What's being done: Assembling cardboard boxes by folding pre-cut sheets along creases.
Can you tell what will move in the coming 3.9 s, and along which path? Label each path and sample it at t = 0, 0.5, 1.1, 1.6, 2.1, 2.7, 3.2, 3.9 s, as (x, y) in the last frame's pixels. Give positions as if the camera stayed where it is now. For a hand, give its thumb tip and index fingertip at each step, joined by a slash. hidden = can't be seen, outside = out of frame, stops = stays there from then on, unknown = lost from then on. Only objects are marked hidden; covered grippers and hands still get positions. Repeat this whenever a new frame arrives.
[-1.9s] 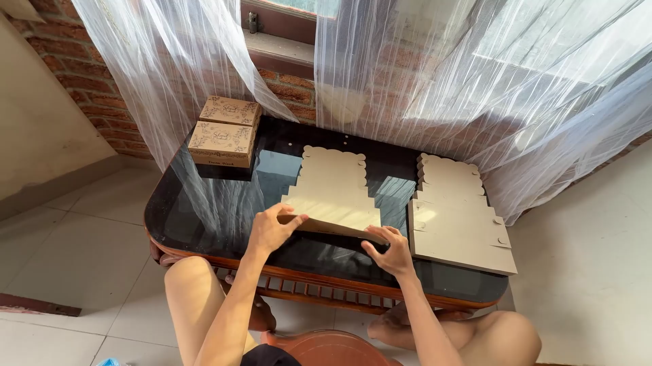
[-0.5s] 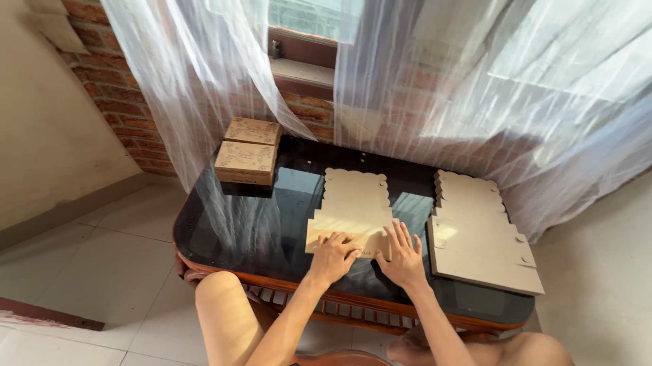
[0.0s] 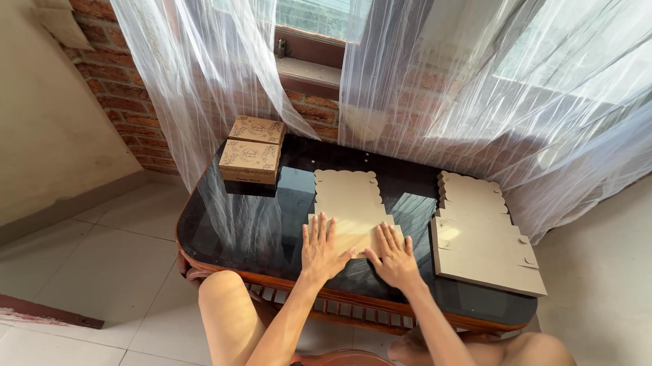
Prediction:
flat die-cut cardboard box sheet: (348, 216) (349, 215) (350, 215) (357, 219) (357, 219) (355, 218) (367, 219) (365, 219)
left hand: (354, 249)/(333, 222) (352, 249)/(333, 219) (354, 249)/(333, 219) (355, 256)/(353, 232) (338, 249)/(336, 227) (336, 246)/(327, 224) (369, 258)/(370, 237) (382, 253)/(372, 233)
right hand: (365, 251)/(375, 227) (377, 252)/(388, 229) (378, 251)/(390, 229) (375, 251)/(387, 229) (372, 253)/(388, 228) (400, 239)/(404, 232) (420, 239)/(414, 232) (434, 240)/(417, 239)

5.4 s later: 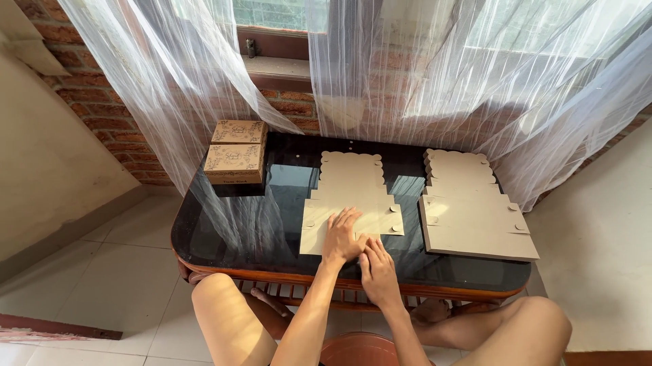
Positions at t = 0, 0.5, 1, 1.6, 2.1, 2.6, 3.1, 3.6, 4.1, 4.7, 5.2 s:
flat die-cut cardboard box sheet: (351, 202) (352, 202) (351, 203) (350, 202) (348, 201) (347, 200) (348, 201) (349, 201) (348, 202) (344, 211) (343, 214)
left hand: (364, 235)/(362, 214) (361, 237)/(366, 220) (362, 232)/(365, 219) (370, 231)/(365, 219) (366, 234)/(368, 210) (366, 235)/(366, 215) (366, 235)/(366, 217) (368, 235)/(366, 217) (366, 236)/(366, 217) (370, 233)/(365, 227) (367, 236)/(363, 213)
right hand: (362, 257)/(361, 242) (365, 256)/(374, 235) (363, 279)/(374, 256) (378, 238)/(398, 223) (368, 245)/(371, 228) (368, 236)/(372, 219) (367, 218)/(372, 204) (368, 212)/(387, 195) (367, 217)/(370, 202) (375, 215)/(370, 210) (372, 221)/(372, 205)

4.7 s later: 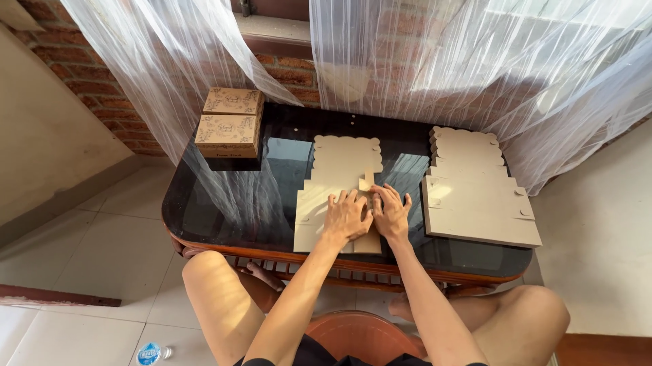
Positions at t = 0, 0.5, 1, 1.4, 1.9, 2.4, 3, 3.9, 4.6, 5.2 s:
left hand: (369, 215)/(364, 208) (365, 217)/(362, 193) stops
right hand: (375, 195)/(370, 190) (371, 201)/(372, 184) (366, 195)/(370, 176) (367, 192)/(373, 187) (373, 190)/(381, 170) (367, 188)/(366, 166) (363, 170)/(364, 150) (362, 169)/(389, 143) (347, 151)/(372, 143) (357, 160)/(373, 153)

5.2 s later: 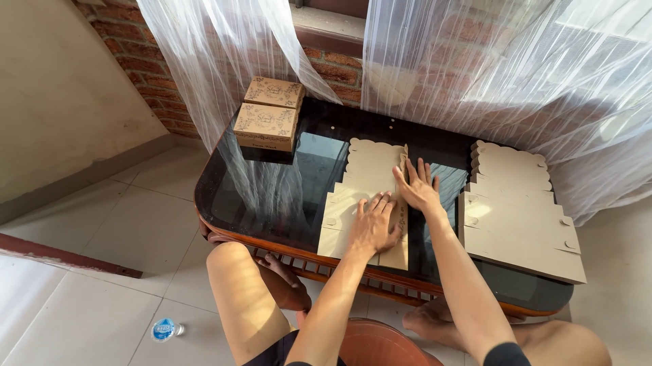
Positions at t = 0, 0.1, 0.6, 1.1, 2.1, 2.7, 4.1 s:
left hand: (396, 226)/(394, 202) (397, 227)/(394, 204) (390, 217)/(395, 200) (384, 201)/(382, 188) (366, 197)/(371, 189) (369, 196)/(373, 189) (371, 197)/(376, 196)
right hand: (392, 167)/(408, 161) (393, 173)/(407, 167) (395, 236)/(404, 218) (379, 292)/(381, 291) (380, 228)/(380, 203) (375, 211)/(392, 189) (380, 194)/(377, 163)

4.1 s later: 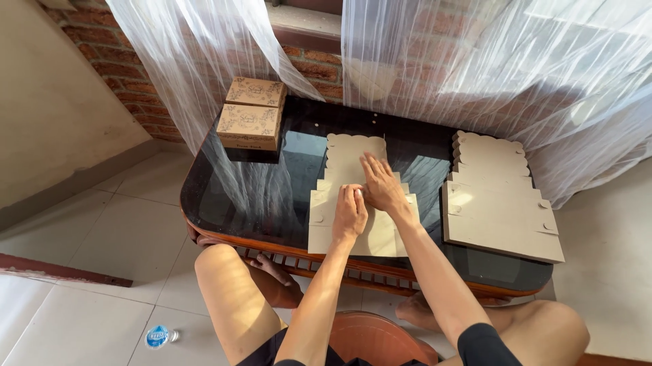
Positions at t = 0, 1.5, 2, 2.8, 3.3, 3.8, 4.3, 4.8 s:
flat die-cut cardboard box sheet: (358, 192) (367, 183) (368, 181) (371, 181) stops
left hand: (356, 192)/(361, 190) (339, 178)/(348, 181) (312, 216)/(313, 205) (348, 225)/(324, 200) (377, 231)/(359, 199) (370, 227)/(359, 204) (355, 201)/(351, 178) (364, 256)/(350, 229)
right hand: (365, 188)/(361, 158) (355, 211)/(366, 192) (363, 207)/(367, 191) (349, 212)/(368, 190) (360, 218)/(368, 190) (364, 211)/(363, 196) stops

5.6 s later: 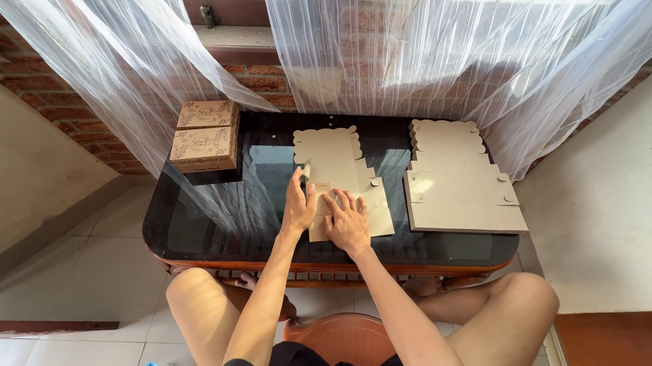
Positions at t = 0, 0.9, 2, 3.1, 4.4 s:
left hand: (313, 186)/(300, 169) (308, 175)/(288, 159) (304, 150)/(294, 135) (317, 161)/(305, 153) (333, 215)/(317, 193)
right hand: (330, 216)/(324, 196) (330, 216)/(323, 195) (328, 214)/(322, 193) (328, 216)/(322, 193) (353, 200)/(354, 187)

